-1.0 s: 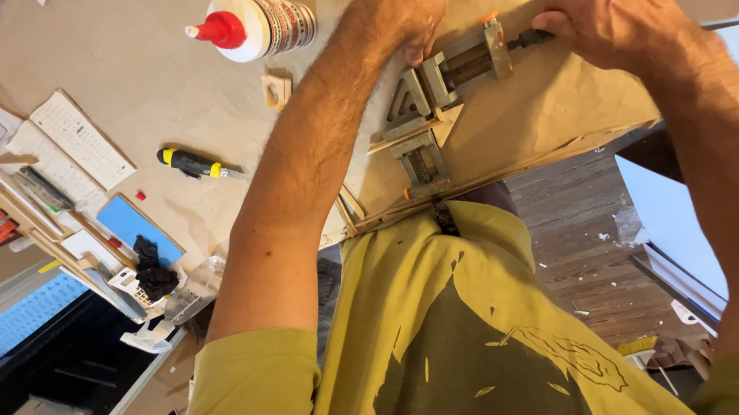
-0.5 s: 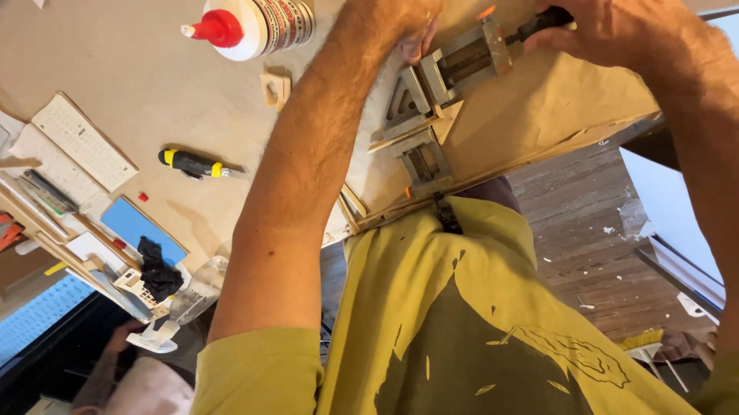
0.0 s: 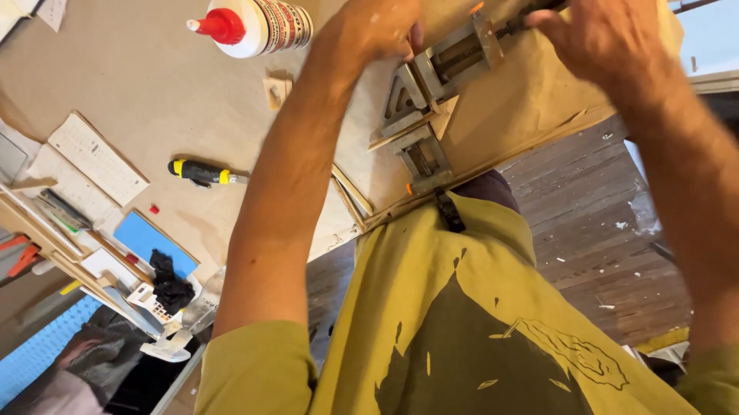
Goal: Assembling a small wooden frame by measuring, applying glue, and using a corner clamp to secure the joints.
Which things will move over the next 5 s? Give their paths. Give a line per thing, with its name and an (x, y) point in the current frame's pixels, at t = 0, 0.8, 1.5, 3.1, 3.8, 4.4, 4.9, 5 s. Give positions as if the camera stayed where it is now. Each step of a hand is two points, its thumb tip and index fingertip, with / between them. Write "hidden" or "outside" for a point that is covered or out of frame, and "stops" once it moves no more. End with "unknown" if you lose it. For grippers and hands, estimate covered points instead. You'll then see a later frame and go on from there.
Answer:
grey metal corner clamp: (433, 95) (422, 108) (416, 115) (417, 105) stops
thin blue pen-like tool: hidden (212, 54) (212, 54) (206, 36) (366, 293) (449, 286) (506, 258) (503, 258)
hammer with wooden handle: hidden hidden hidden hidden hidden (520, 171) (572, 171) (566, 171)
left hand: (400, 49)/(410, 51) (376, 152)/(376, 159) (376, 149)/(375, 157) (222, 58)/(225, 59) (395, 258)/(391, 250) (486, 246)/(478, 250) (528, 225)/(527, 227) (523, 227)/(523, 228)
right hand: (535, 24)/outside (434, 212)/(442, 216) (437, 208)/(439, 220) (486, 255)/(479, 258) outside (498, 223)/(493, 202) (538, 214)/(536, 205) (534, 214)/(531, 206)

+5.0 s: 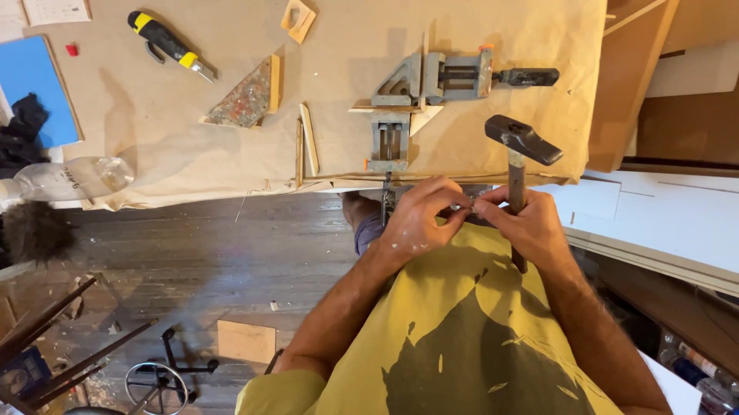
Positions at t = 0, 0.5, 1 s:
thin blue pen-like tool: (455, 207) (406, 133) (415, 116)
hammer with wooden handle: (517, 176) (508, 162) (507, 174)
left hand: (469, 207)/(471, 204) (423, 144)/(420, 150) (417, 113)/(415, 116)
right hand: (479, 205)/(478, 200) (477, 191)/(480, 184) (491, 198)/(493, 200)

